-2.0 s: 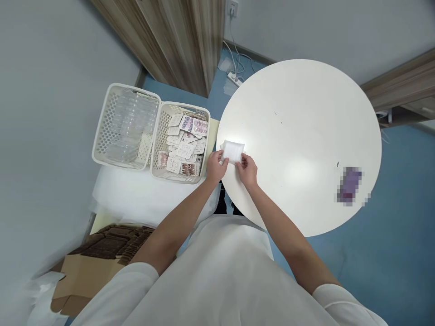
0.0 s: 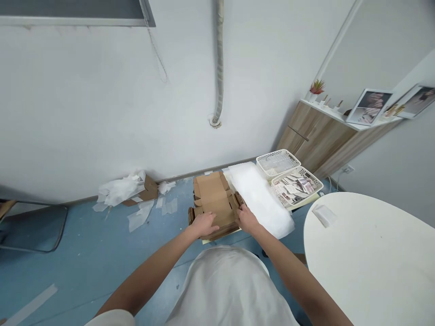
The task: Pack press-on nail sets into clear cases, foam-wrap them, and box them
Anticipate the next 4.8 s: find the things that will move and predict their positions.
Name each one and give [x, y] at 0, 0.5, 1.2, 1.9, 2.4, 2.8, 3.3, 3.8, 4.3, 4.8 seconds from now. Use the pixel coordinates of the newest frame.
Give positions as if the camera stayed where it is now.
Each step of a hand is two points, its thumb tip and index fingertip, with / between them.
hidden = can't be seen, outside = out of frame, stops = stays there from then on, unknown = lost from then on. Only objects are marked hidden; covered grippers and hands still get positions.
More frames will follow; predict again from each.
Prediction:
brown cardboard mailer box: [214, 203] [216, 200] [216, 197] [229, 198] [303, 218] [386, 287] [392, 324] [388, 316] [380, 310] [375, 302]
left hand: [219, 228]/[216, 219] [219, 225]/[217, 225] [210, 216]/[214, 217] [229, 227]/[233, 228] [273, 210]/[258, 194] [348, 267]/[343, 256] [358, 289]/[358, 281] outside/[373, 315] [350, 299]/[371, 303] [342, 301]/[373, 295]
right hand: [238, 220]/[235, 214] [234, 212]/[235, 202] [233, 220]/[235, 212] [245, 215]/[249, 206] [334, 246]/[337, 235] outside outside outside outside outside

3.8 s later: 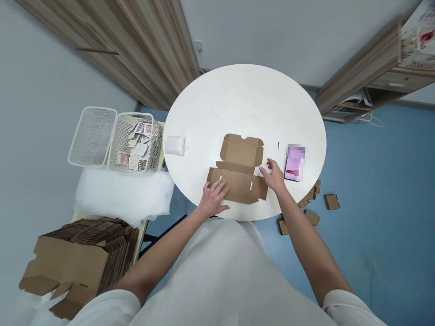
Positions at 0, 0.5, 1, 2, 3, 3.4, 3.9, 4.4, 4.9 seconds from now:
brown cardboard mailer box: [238, 176] [232, 178] [226, 180] [224, 175] [211, 183] [216, 184] [226, 184] [237, 170] [238, 164]
left hand: [228, 205]/[230, 188] [217, 194]/[227, 182] [218, 197]/[226, 175] unknown
right hand: [262, 168]/[268, 159] [256, 169]/[255, 167] [232, 195]/[244, 174] [228, 198]/[231, 174] [220, 205]/[227, 179] [240, 197]/[245, 191] [242, 196]/[245, 190] [248, 182]/[253, 175] [255, 183]/[261, 174]

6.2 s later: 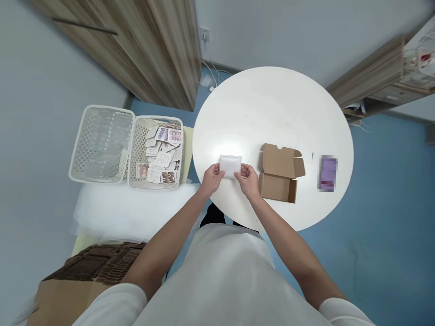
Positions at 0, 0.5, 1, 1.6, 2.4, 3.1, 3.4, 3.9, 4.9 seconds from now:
white foam-wrapped nail case: [230, 166] [288, 187] [294, 184] [277, 192] [278, 200] [289, 192] [289, 192] [289, 192] hidden
brown cardboard mailer box: [279, 176] [279, 176] [272, 171] [273, 177] [279, 185] [275, 175] [275, 175] [282, 180] [277, 189]
left hand: [225, 172]/[223, 165] [277, 190]/[273, 180] [289, 194]/[278, 178] [266, 196]/[263, 184] [260, 193]/[264, 183] [258, 183]/[253, 176] [263, 151]/[258, 154] [267, 164]/[268, 162] [275, 207]/[265, 187]
right hand: [236, 173]/[240, 166] [289, 194]/[292, 183] [297, 188]/[296, 178] [276, 195]/[278, 183] [276, 201]/[279, 188] [296, 189]/[293, 183] [316, 165]/[296, 167] [327, 178]/[304, 172] [290, 210]/[294, 189]

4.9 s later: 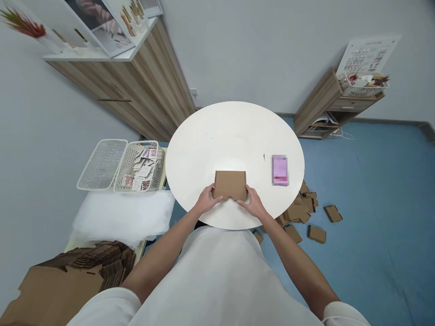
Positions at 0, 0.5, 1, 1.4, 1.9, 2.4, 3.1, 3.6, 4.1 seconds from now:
brown cardboard mailer box: [230, 185] [231, 183] [231, 179] [230, 177] [228, 182] [225, 198] [224, 200] [305, 223] [334, 223]
left hand: [223, 198]/[217, 183] [218, 185]/[215, 176] [214, 176]/[215, 171] [215, 180]/[217, 170] [215, 185]/[212, 176] [212, 208]/[211, 198] [213, 203]/[215, 190] [290, 228]/[288, 204] [316, 229]/[313, 208]
right hand: [238, 201]/[245, 184] [247, 177]/[244, 185] [247, 171]/[244, 179] [246, 175]/[243, 171] [243, 186]/[244, 178] [232, 212]/[242, 202] [235, 205]/[242, 199] [316, 244]/[320, 237] unknown

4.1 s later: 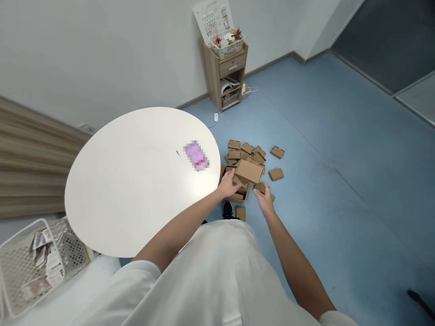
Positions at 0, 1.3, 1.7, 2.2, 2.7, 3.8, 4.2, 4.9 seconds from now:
card of dark press-on nails: hidden hidden hidden hidden hidden [15, 297] [32, 312] [99, 260]
left hand: [240, 184]/[234, 168] [150, 242]/[148, 236] [80, 311]/[72, 308] outside [30, 288]/[44, 281] [20, 310]/[9, 301] [16, 325]/[38, 313] [80, 264]/[92, 246]

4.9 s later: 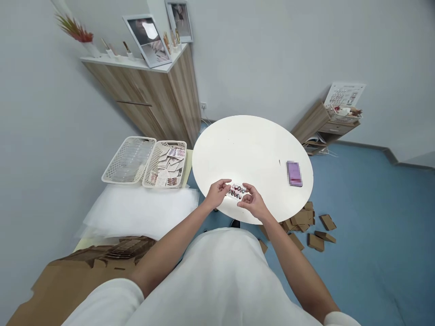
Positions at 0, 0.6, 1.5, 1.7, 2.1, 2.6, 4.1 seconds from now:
card of dark press-on nails: [238, 192] [254, 188] [211, 182] [209, 182] [208, 181] [206, 167] [205, 165]
left hand: [231, 186]/[232, 181] [254, 198]/[250, 178] [211, 189]/[207, 181] [208, 189]/[204, 181] [205, 192]/[205, 183] [203, 180]/[203, 171] [192, 215]/[190, 206]
right hand: [238, 204]/[243, 185] [259, 197]/[257, 181] [215, 187]/[215, 176] [212, 187]/[212, 176] [211, 191]/[211, 183] [207, 180]/[209, 172] [213, 197]/[207, 188]

